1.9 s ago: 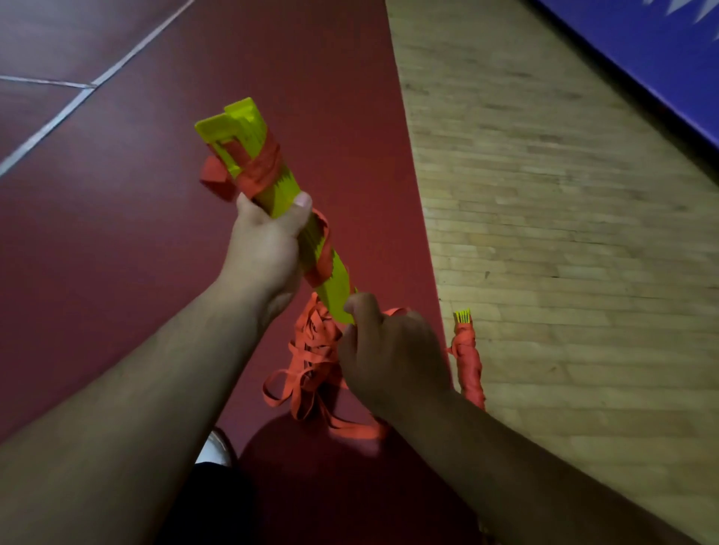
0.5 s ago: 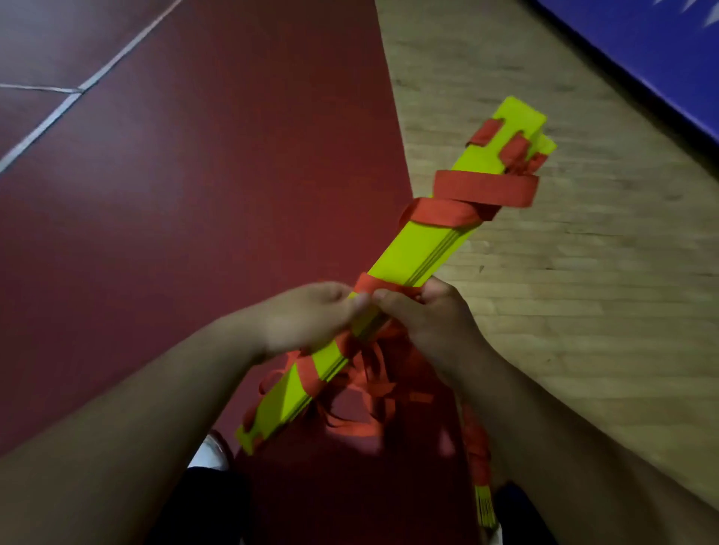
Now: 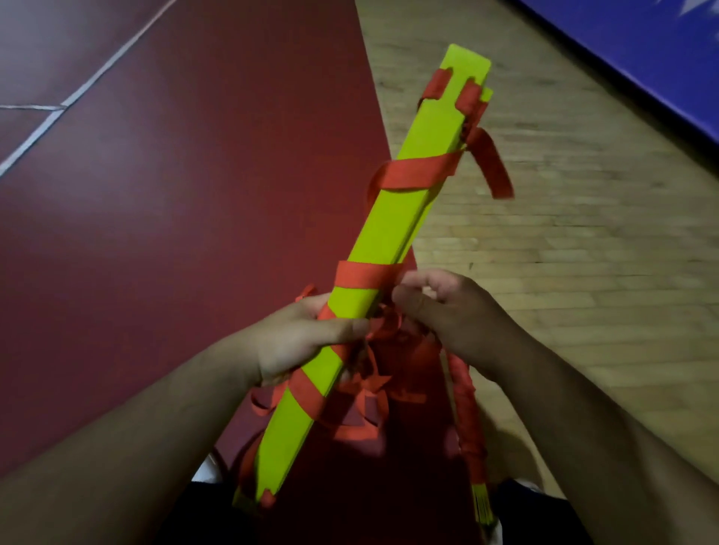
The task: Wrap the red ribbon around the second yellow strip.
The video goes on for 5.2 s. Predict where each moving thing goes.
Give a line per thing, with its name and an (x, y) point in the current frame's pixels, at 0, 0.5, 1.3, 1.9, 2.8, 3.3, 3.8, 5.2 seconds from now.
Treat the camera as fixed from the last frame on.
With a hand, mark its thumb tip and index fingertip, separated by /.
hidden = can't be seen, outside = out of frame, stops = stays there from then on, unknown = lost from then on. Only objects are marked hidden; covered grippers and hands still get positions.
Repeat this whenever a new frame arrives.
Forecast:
bundle of yellow strips: (362, 283) (321, 289) (310, 336) (303, 330) (312, 336) (347, 339) (357, 344) (339, 317)
red ribbon: (376, 343) (362, 343) (364, 342) (357, 349) (361, 343) (378, 357) (388, 350) (370, 355)
left hand: (372, 332)/(381, 320) (328, 334)/(346, 324) (315, 299)/(330, 328) (326, 320)/(311, 325) (337, 299)/(341, 322) (359, 351)/(332, 355) (362, 335)/(388, 351) (355, 331)/(365, 323)
right hand: (385, 290)/(389, 293) (406, 296)/(428, 328) (412, 325)/(428, 344) (416, 336)/(426, 349) (408, 299)/(410, 324) (411, 301)/(408, 326) (416, 318)/(399, 332) (393, 332)/(388, 329)

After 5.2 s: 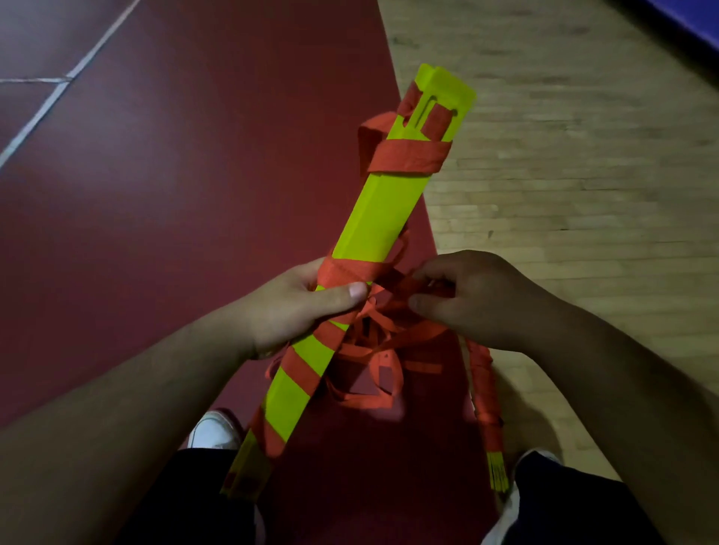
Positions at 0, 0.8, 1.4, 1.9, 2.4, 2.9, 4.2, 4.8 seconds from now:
bundle of yellow strips: (348, 279) (315, 241) (341, 245) (270, 236) (267, 262) (306, 284) (306, 301) (333, 298)
red ribbon: (382, 320) (358, 314) (346, 319) (323, 315) (321, 311) (336, 322) (351, 320) (356, 330)
left hand: (365, 294)/(376, 285) (336, 246)/(340, 239) (345, 279)/(352, 267) (288, 262)/(294, 261) (301, 264)/(291, 250) (337, 308)/(318, 271) (334, 318)/(341, 307) (352, 336)/(351, 276)
right hand: (407, 296)/(401, 292) (396, 312)/(414, 315) (377, 305)/(371, 272) (359, 271)/(361, 295) (356, 269)/(349, 293) (363, 293)/(342, 301) (372, 284)/(353, 303) (373, 305)/(370, 317)

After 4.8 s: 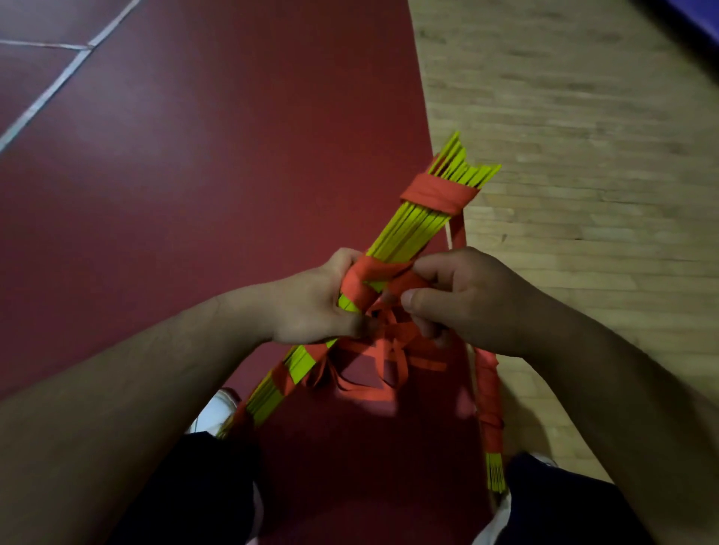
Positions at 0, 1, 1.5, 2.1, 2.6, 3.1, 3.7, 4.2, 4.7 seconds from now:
bundle of yellow strips: (359, 287) (364, 295) (363, 294) (378, 296) (362, 276) (365, 277) (377, 272) (369, 278) (375, 275)
red ribbon: (384, 320) (388, 329) (388, 329) (397, 323) (392, 317) (387, 317) (399, 313) (398, 309) (390, 313)
left hand: (377, 327)/(378, 267) (383, 331)/(381, 282) (384, 309)/(366, 266) (389, 340)/(396, 297) (390, 316)/(381, 315) (386, 305)/(359, 293) (377, 302)/(388, 293) (379, 314)/(368, 304) (377, 308)/(365, 265)
right hand: (402, 297)/(400, 309) (384, 267)/(402, 290) (382, 259)/(404, 287) (386, 259)/(390, 247) (393, 248)/(405, 275) (398, 251)/(406, 259) (411, 238)/(410, 248) (408, 260)/(425, 276) (406, 232)/(420, 265)

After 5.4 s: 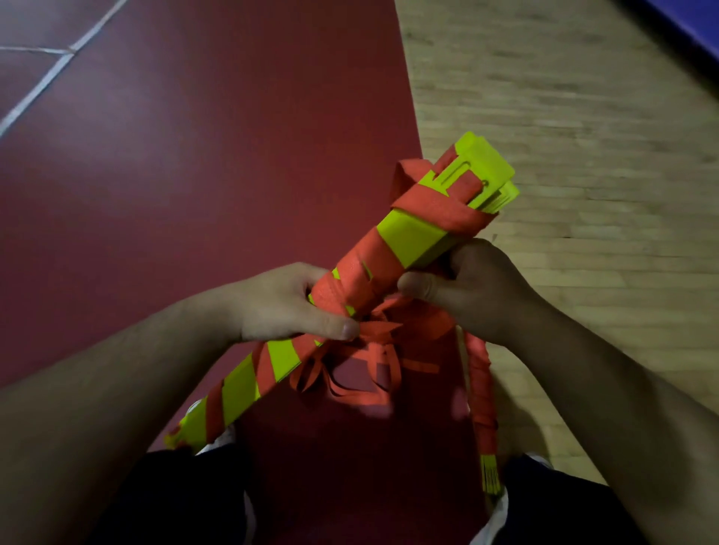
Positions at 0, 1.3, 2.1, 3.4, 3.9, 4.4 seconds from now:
bundle of yellow strips: (346, 290) (365, 301) (341, 290) (341, 285) (362, 302) (365, 310)
red ribbon: (382, 320) (387, 324) (378, 312) (374, 309) (388, 315) (398, 314)
left hand: (356, 332)/(354, 318) (365, 333)/(374, 250) (362, 330)/(351, 323) (344, 315)/(334, 297) (362, 336)/(357, 277) (374, 355)/(386, 348)
right hand: (392, 275)/(395, 276) (401, 239)/(412, 262) (386, 259)/(404, 265) (403, 257)/(413, 269) (424, 223)/(424, 249) (417, 237)/(419, 243)

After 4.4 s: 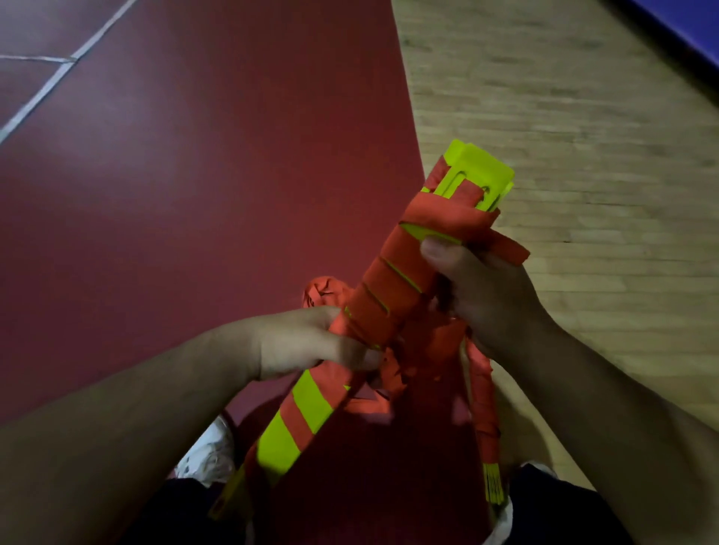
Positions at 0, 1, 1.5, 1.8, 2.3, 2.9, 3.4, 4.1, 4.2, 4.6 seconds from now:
bundle of yellow strips: (365, 320) (342, 294) (354, 300) (354, 313) (347, 309) (334, 302) (356, 300) (375, 320) (377, 315) (357, 289)
red ribbon: (399, 326) (378, 326) (382, 325) (388, 329) (389, 328) (381, 321) (381, 328) (402, 326) (403, 320) (388, 319)
left hand: (374, 368)/(386, 359) (360, 317)/(347, 309) (360, 336)/(353, 298) (361, 367)/(366, 337) (375, 329)/(357, 332) (367, 296)/(345, 312) (368, 313)/(345, 299) (385, 368)/(395, 362) (389, 360)/(397, 345) (374, 319)/(342, 295)
right hand: (418, 247)/(419, 252) (410, 241)/(446, 266) (400, 236)/(409, 255) (392, 272)/(398, 260) (397, 275)/(408, 259) (414, 266)/(419, 276) (370, 268)/(402, 306) (395, 242)/(409, 271) (408, 229)/(424, 269) (411, 243)/(429, 269)

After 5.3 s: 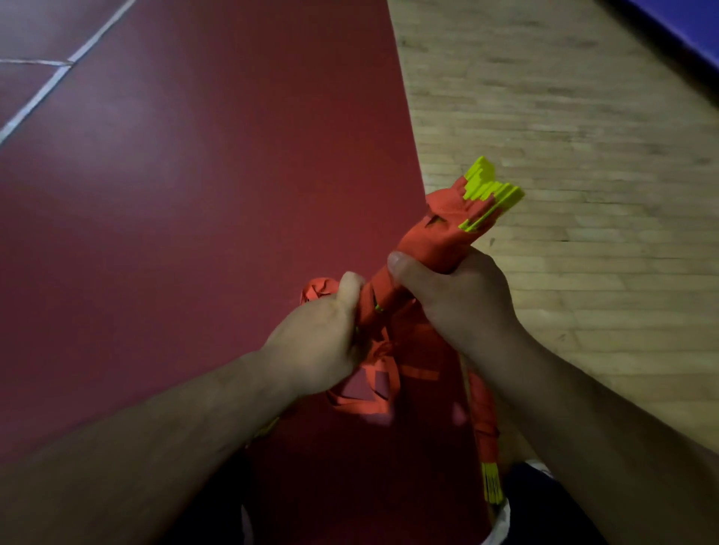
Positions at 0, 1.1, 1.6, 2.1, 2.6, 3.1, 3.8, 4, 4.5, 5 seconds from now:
bundle of yellow strips: (373, 303) (362, 289) (366, 301) (356, 298) (353, 301) (346, 290) (376, 288) (381, 287) (368, 296) (366, 302)
red ribbon: (388, 326) (386, 313) (391, 312) (392, 313) (392, 312) (391, 315) (387, 321) (395, 315) stops
left hand: (374, 336)/(364, 297) (387, 326)/(344, 295) (374, 358)/(380, 345) (377, 339)/(367, 328) (376, 340)/(367, 325) (366, 326)/(352, 316) (370, 325)/(361, 259) (381, 331)/(370, 262) (378, 352)/(390, 350) (384, 339)/(369, 327)
right hand: (390, 252)/(410, 278) (386, 245)/(415, 270) (397, 238)/(403, 247) (394, 299)/(411, 268) (413, 280)/(412, 296) (412, 256)/(412, 291) (394, 236)/(428, 294) (411, 231)/(422, 265) (401, 240)/(406, 268) (394, 304)/(397, 281)

